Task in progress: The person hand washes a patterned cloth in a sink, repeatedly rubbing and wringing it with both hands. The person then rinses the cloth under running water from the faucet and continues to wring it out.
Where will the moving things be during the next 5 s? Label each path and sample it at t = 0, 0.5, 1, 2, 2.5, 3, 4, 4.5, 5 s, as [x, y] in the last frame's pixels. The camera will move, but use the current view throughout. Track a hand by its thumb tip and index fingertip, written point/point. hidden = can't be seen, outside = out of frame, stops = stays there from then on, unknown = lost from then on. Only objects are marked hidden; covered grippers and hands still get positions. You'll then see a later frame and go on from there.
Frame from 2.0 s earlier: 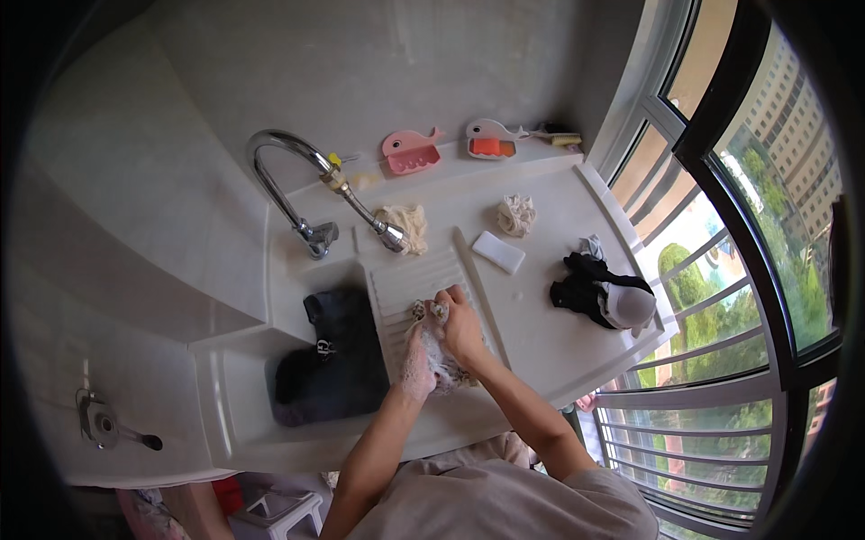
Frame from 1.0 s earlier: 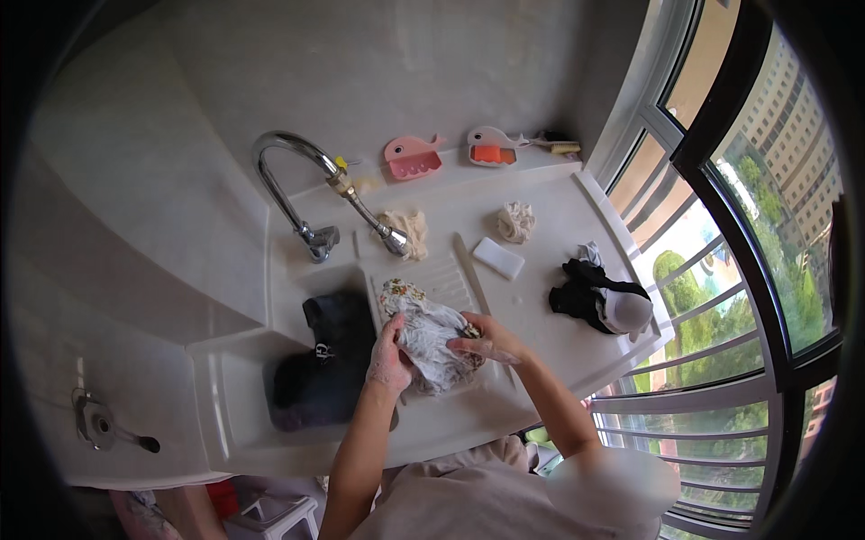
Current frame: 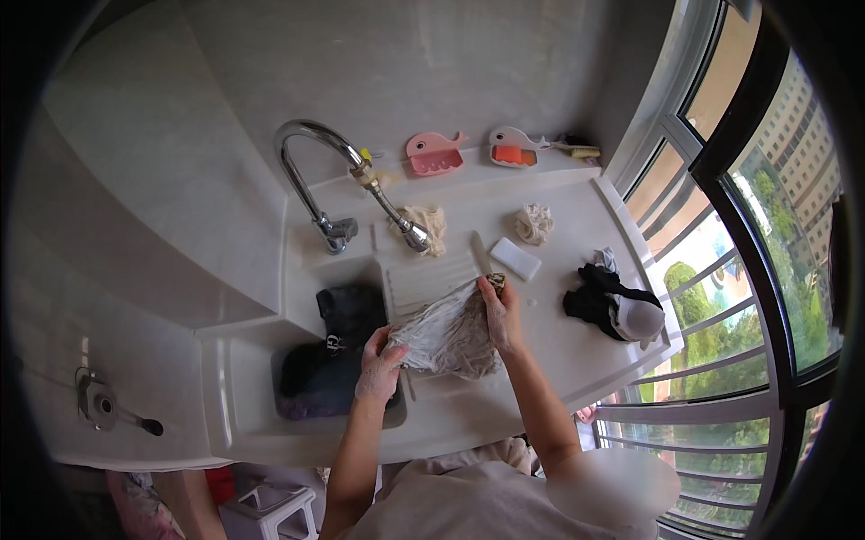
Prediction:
white cloth with floral patterned trim: [447, 336] [435, 348] [439, 347] [438, 351] [436, 353] [451, 357] [442, 334] [442, 355] [457, 332]
left hand: [404, 345]/[402, 328] [416, 322]/[436, 315] [413, 315]/[421, 321] [406, 325]/[425, 326] [419, 331]/[434, 328] [431, 334]/[437, 330] [412, 323]/[428, 333] [405, 320]/[429, 319] [415, 335]/[412, 314]
right hand: [484, 278]/[480, 286] [427, 305]/[436, 294] [391, 386]/[403, 382] [390, 384]/[409, 384] [416, 332]/[432, 334] [443, 292]/[457, 300] [402, 357]/[414, 354] [437, 306]/[454, 301] [507, 287]/[502, 288]

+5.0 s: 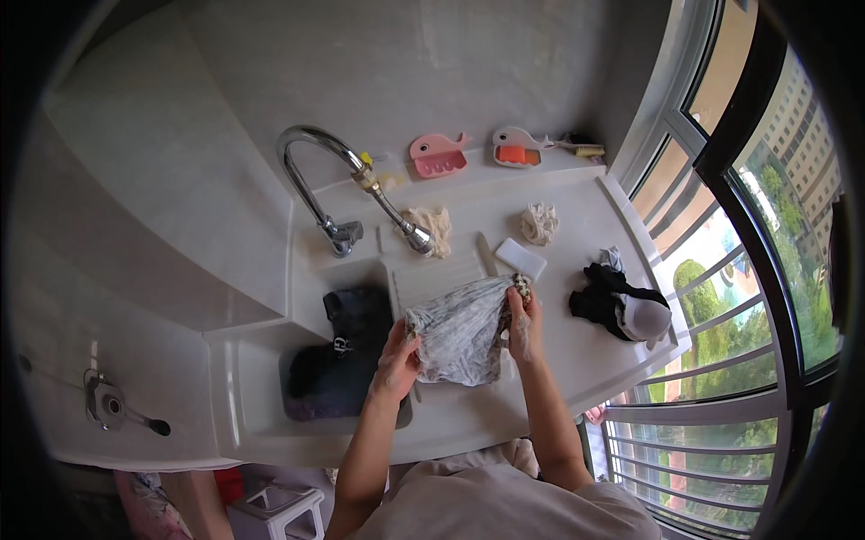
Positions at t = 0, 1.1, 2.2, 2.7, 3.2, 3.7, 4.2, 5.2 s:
white cloth with floral patterned trim: [461, 333] [435, 332] [438, 353] [444, 343] [457, 355] [516, 332] [460, 363] [448, 372]
left hand: [419, 337]/[416, 316] [411, 326]/[440, 323] [414, 327]/[429, 320] [408, 332]/[428, 329] [437, 335]/[449, 309] [468, 375]/[466, 351] [439, 334]/[454, 325] [438, 331]/[440, 352]
right hand: [511, 288]/[507, 289] [419, 347]/[432, 333] [428, 310]/[445, 312] [394, 376]/[410, 366] [457, 344]/[452, 299] [556, 264]/[554, 278] [440, 327]/[458, 316] [409, 400]/[419, 383]

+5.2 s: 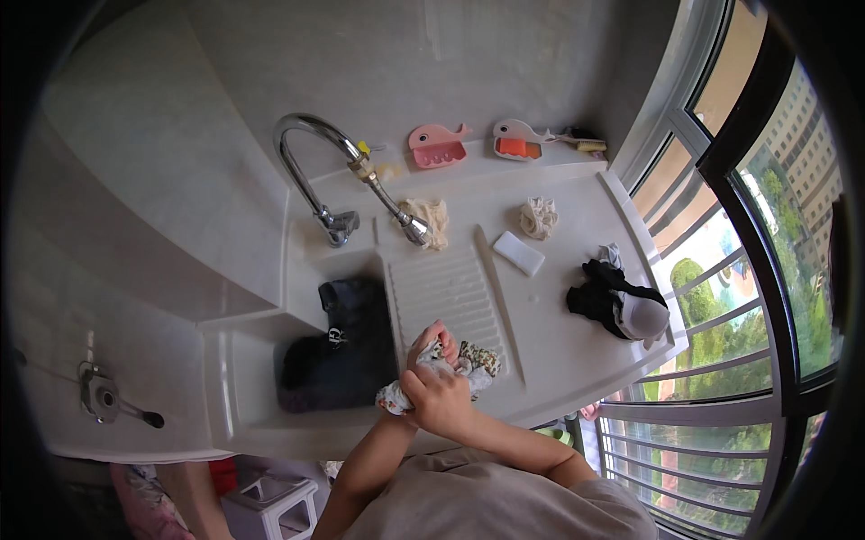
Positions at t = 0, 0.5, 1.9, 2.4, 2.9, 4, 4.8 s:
white cloth with floral patterned trim: [445, 366] [464, 361] [460, 347] [448, 343] [453, 341] [470, 361] [460, 349]
left hand: [435, 324]/[437, 346] [472, 344]/[465, 334] [424, 328]/[440, 322] [401, 321]/[403, 310] [430, 319]/[449, 321] [480, 349]/[470, 307] [437, 314]/[460, 305]
right hand: [404, 393]/[415, 377] [465, 357]/[470, 346] [404, 371]/[417, 361] [482, 321]/[494, 313] [436, 321]/[448, 318] [464, 330]/[474, 301] [442, 300]/[458, 283]

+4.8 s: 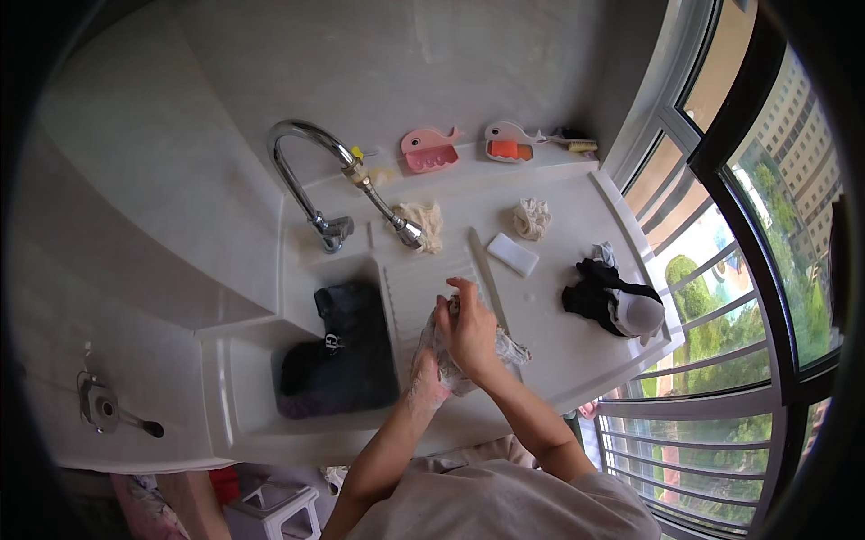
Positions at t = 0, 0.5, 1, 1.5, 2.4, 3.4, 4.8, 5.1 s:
white cloth with floral patterned trim: [457, 351] [461, 350] [461, 345] [441, 346] [463, 364] [457, 350] [466, 375] [467, 369]
left hand: [433, 317]/[455, 307] [417, 320]/[445, 314] [434, 339]/[447, 325] [409, 314]/[430, 300] [442, 327]/[464, 325] [415, 328]/[391, 318] [421, 318]/[443, 316] [413, 326]/[432, 325]
right hand: [437, 303]/[453, 285] [397, 379]/[413, 370] [477, 354]/[467, 321] [403, 399]/[389, 373] [454, 308]/[466, 305] [487, 327]/[485, 309] [426, 326]/[438, 319] [402, 363]/[413, 359]

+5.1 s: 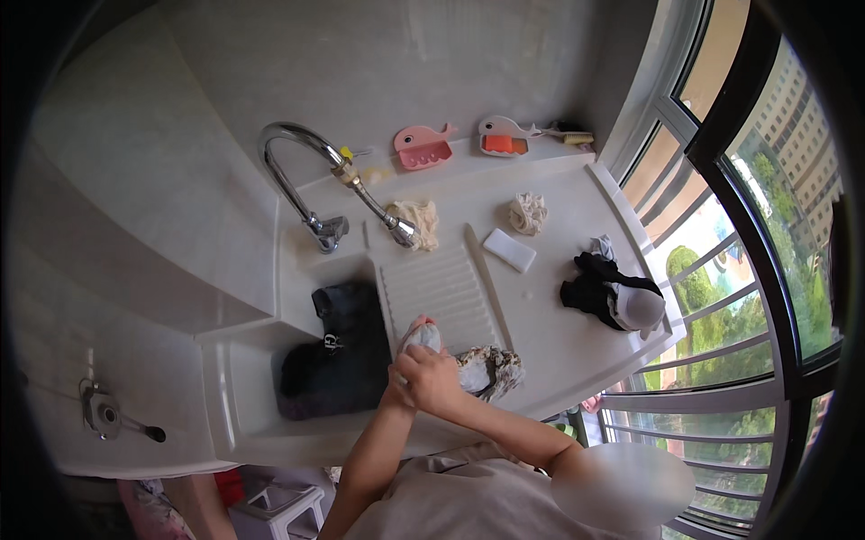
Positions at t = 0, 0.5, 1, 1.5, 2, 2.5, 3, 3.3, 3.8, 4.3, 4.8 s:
white cloth with floral patterned trim: [466, 366] [458, 362] [460, 362] [460, 358] [450, 338] [458, 353] [441, 357] [456, 351] [428, 343] [451, 354] [456, 354]
left hand: [412, 324]/[431, 323] [402, 309]/[416, 306] [416, 312]/[431, 320] [438, 314]/[437, 297] [409, 331]/[420, 312] [405, 311]/[429, 309] [401, 323]/[420, 324] [432, 358]/[437, 333] [405, 305]/[422, 305] [412, 315]/[435, 315] [428, 320]/[444, 316]
right hand: [400, 361]/[411, 356] [422, 336]/[435, 321] [396, 365]/[408, 358] [437, 326]/[443, 296] [456, 294]/[449, 274] [415, 323]/[430, 313] [397, 366]/[399, 348] [479, 293]/[491, 296] [402, 352]/[407, 333] [413, 338]/[431, 334] [446, 300]/[466, 300]

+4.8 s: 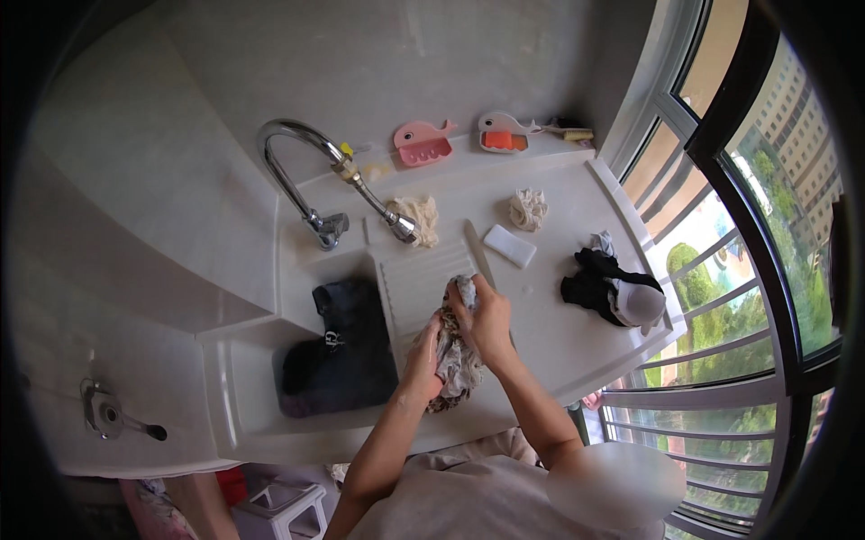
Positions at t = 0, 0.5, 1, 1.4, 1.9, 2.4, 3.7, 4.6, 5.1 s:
white cloth with floral patterned trim: [456, 351] [464, 326] [425, 321] [434, 334] [442, 338] [442, 316] [483, 311] [456, 326] [452, 347]
left hand: [428, 317]/[444, 313] [464, 345]/[457, 312] [403, 316]/[427, 304] [397, 316]/[423, 307] [412, 324]/[431, 318] [390, 330]/[393, 316] [450, 336]/[434, 297] [410, 327]/[405, 307] [414, 306]/[435, 303]
right hand: [445, 297]/[466, 296] [461, 323]/[465, 306] [430, 342]/[433, 322] [434, 320]/[452, 289] [403, 358]/[413, 334] [470, 284]/[467, 270] [506, 284]/[502, 264] [518, 265]/[504, 258] [419, 297]/[437, 299]

